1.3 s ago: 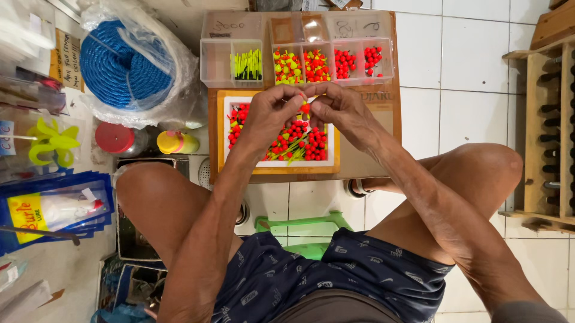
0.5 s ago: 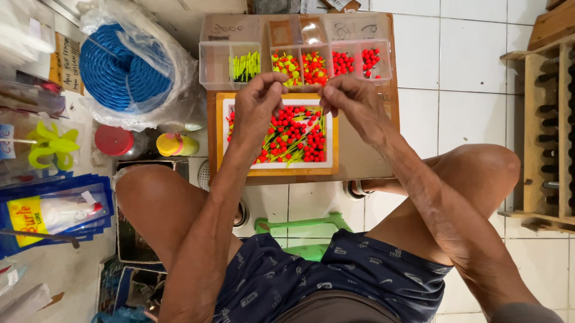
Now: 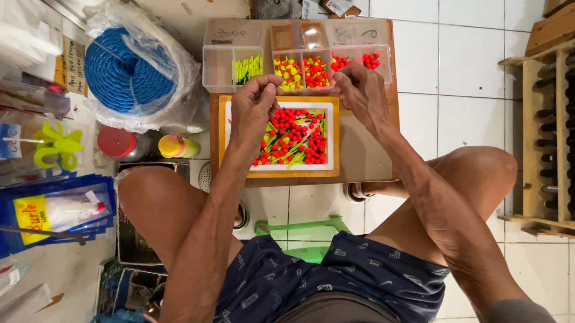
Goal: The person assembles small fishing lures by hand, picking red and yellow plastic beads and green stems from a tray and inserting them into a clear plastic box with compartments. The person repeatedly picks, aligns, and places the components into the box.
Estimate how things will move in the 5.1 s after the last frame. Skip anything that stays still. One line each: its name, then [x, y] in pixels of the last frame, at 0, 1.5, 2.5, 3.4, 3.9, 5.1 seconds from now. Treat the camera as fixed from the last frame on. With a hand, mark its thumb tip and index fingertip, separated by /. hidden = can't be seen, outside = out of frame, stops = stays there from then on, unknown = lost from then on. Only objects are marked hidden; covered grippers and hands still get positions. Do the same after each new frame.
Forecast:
left hand: [270, 87]/[280, 81] [277, 91]/[287, 86] [290, 105]/[303, 101] [288, 102]/[299, 99] [288, 103]/[299, 99] [306, 118]/[318, 104]
right hand: [334, 76]/[331, 80] [297, 137]/[295, 133] [320, 101]/[312, 98] [348, 108]/[337, 99] [320, 150]/[311, 138] [317, 114]/[311, 110]

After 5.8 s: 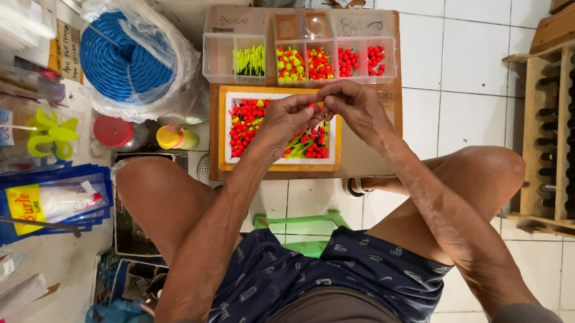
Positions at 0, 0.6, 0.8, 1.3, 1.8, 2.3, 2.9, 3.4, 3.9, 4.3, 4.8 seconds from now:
red float bead: [320, 105] [323, 105] [310, 110] [316, 109] [321, 109] hidden hidden [325, 86] hidden hidden hidden
red float bead: [313, 107] [309, 106] [295, 106] hidden hidden hidden hidden hidden hidden hidden [309, 104]
left hand: [314, 109]/[319, 96] [303, 99]/[311, 94] [304, 103]/[311, 98] [309, 104]/[311, 99] [312, 105]/[314, 100] [311, 103]/[313, 98] [311, 101]/[314, 99] [306, 99]/[310, 96] stops
right hand: [327, 99]/[319, 92] [312, 110]/[309, 101] [313, 114]/[311, 106] [315, 112]/[315, 110] [314, 112]/[313, 110] [314, 107]/[313, 104] [317, 101]/[315, 98] [334, 84]/[330, 84] [362, 65]/[362, 65] [376, 57]/[375, 60] [382, 57]/[378, 53]

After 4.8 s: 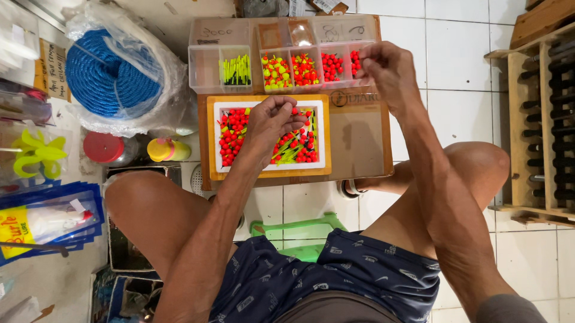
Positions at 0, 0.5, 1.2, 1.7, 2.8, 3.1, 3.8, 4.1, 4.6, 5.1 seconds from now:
red float bead: hidden hidden hidden hidden hidden hidden hidden hidden [296, 116] [327, 80]
left hand: [291, 104]/[296, 104] [291, 105]/[298, 105] [295, 108]/[299, 100] [295, 104]/[300, 99] [271, 91]/[278, 88] [265, 89]/[273, 84] [251, 81]/[260, 76] stops
right hand: [363, 62]/[359, 58] [358, 64]/[349, 61] [321, 91]/[315, 85] [300, 112]/[298, 106] [365, 69]/[358, 67] [312, 120]/[309, 116] [294, 128]/[296, 124] [292, 129]/[292, 128] [298, 115]/[292, 113] [329, 79]/[327, 81]

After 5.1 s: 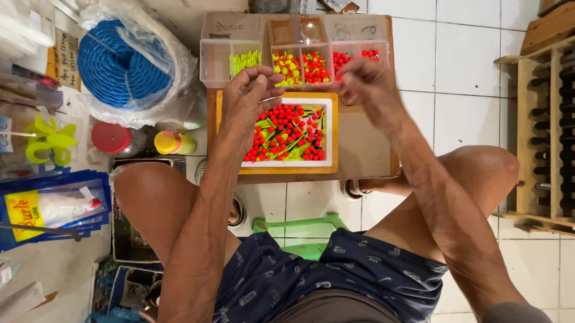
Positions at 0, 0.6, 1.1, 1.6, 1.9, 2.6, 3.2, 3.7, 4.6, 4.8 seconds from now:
red float bead: [340, 78] [373, 64] hidden hidden hidden hidden hidden hidden hidden hidden
green stem with black tip: hidden hidden hidden hidden [311, 103] [315, 103] [318, 104] [302, 114] [323, 96] [323, 96]
green stem with black tip: hidden hidden hidden hidden hidden hidden [297, 114] [285, 117] [243, 49] hidden
left hand: [265, 77]/[272, 74] [236, 114]/[246, 109] [269, 123]/[274, 122] [286, 135]/[289, 136] [297, 156]/[293, 145] [295, 150]/[295, 147] [294, 123]/[298, 118] [297, 119]/[297, 120] [239, 59]/[236, 42] [245, 64]/[233, 43]
right hand: [342, 77]/[340, 80] [367, 65]/[363, 57] [309, 123]/[307, 118] [302, 124]/[303, 120] [309, 108]/[308, 108] [311, 104]/[311, 102] [315, 98]/[315, 102] [303, 119]/[302, 118] [323, 97]/[323, 103] [323, 98]/[323, 103]

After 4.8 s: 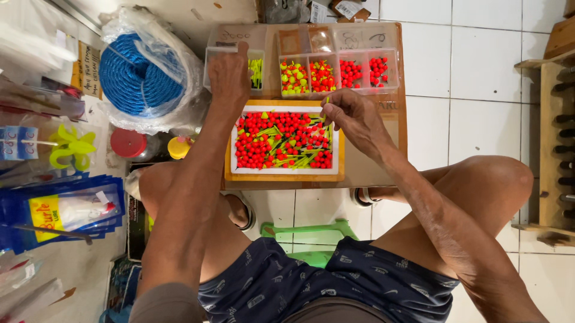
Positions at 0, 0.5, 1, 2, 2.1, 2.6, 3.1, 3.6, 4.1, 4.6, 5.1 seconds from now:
green stem with black tip: [326, 105] [323, 105] [320, 107] [320, 105] [321, 105] [321, 103] [258, 57] hidden hidden hidden hidden
left hand: [253, 73]/[242, 53] [248, 78]/[259, 73] [241, 82]/[248, 80] [249, 85]/[265, 77] [250, 75]/[263, 63] [322, 117]/[335, 90] [253, 62]/[260, 46] [222, 52]/[244, 31] [209, 48]/[223, 41] [235, 107]/[242, 94] [227, 89]/[234, 90]
right hand: [326, 108]/[326, 112] [323, 109]/[326, 115] [322, 110]/[324, 116] [320, 109]/[322, 114] [320, 108]/[321, 114] [320, 106]/[320, 107] [325, 104]/[317, 98] [323, 105]/[318, 100] [314, 134]/[314, 131] [316, 139]/[316, 137] [317, 137]/[320, 138]

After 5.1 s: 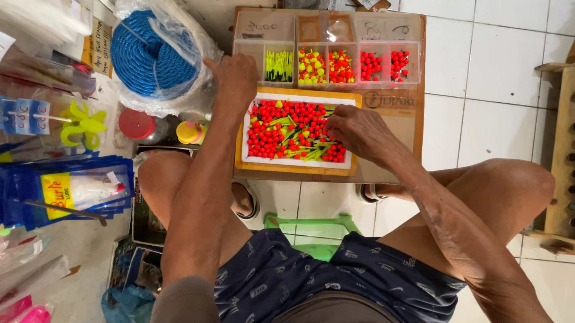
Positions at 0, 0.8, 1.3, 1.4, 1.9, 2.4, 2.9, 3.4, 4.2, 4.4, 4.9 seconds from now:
green stem with black tip: [258, 62] [259, 61] [264, 38] [268, 39] hidden hidden hidden hidden hidden hidden hidden
bunch of green stems: hidden hidden hidden hidden hidden hidden hidden hidden [331, 93] [330, 92] [313, 70]
left hand: [241, 74]/[248, 75] [245, 71]/[251, 66] [266, 48]/[261, 54] [268, 48]/[264, 58] [268, 69]/[273, 67] [281, 51]/[278, 61] [271, 51]/[262, 55] [295, 79]/[288, 88] [324, 103]/[331, 101] [333, 96]/[331, 97] [318, 70]/[305, 82]
right hand: [332, 129]/[334, 130] [328, 131]/[331, 132] [328, 129]/[333, 132] [328, 129]/[333, 132] [328, 131]/[332, 132] [318, 148]/[315, 144] [315, 140]/[322, 144] [318, 147]/[322, 145] [332, 110]/[333, 112] [330, 109]/[332, 112] [326, 134]/[321, 135]

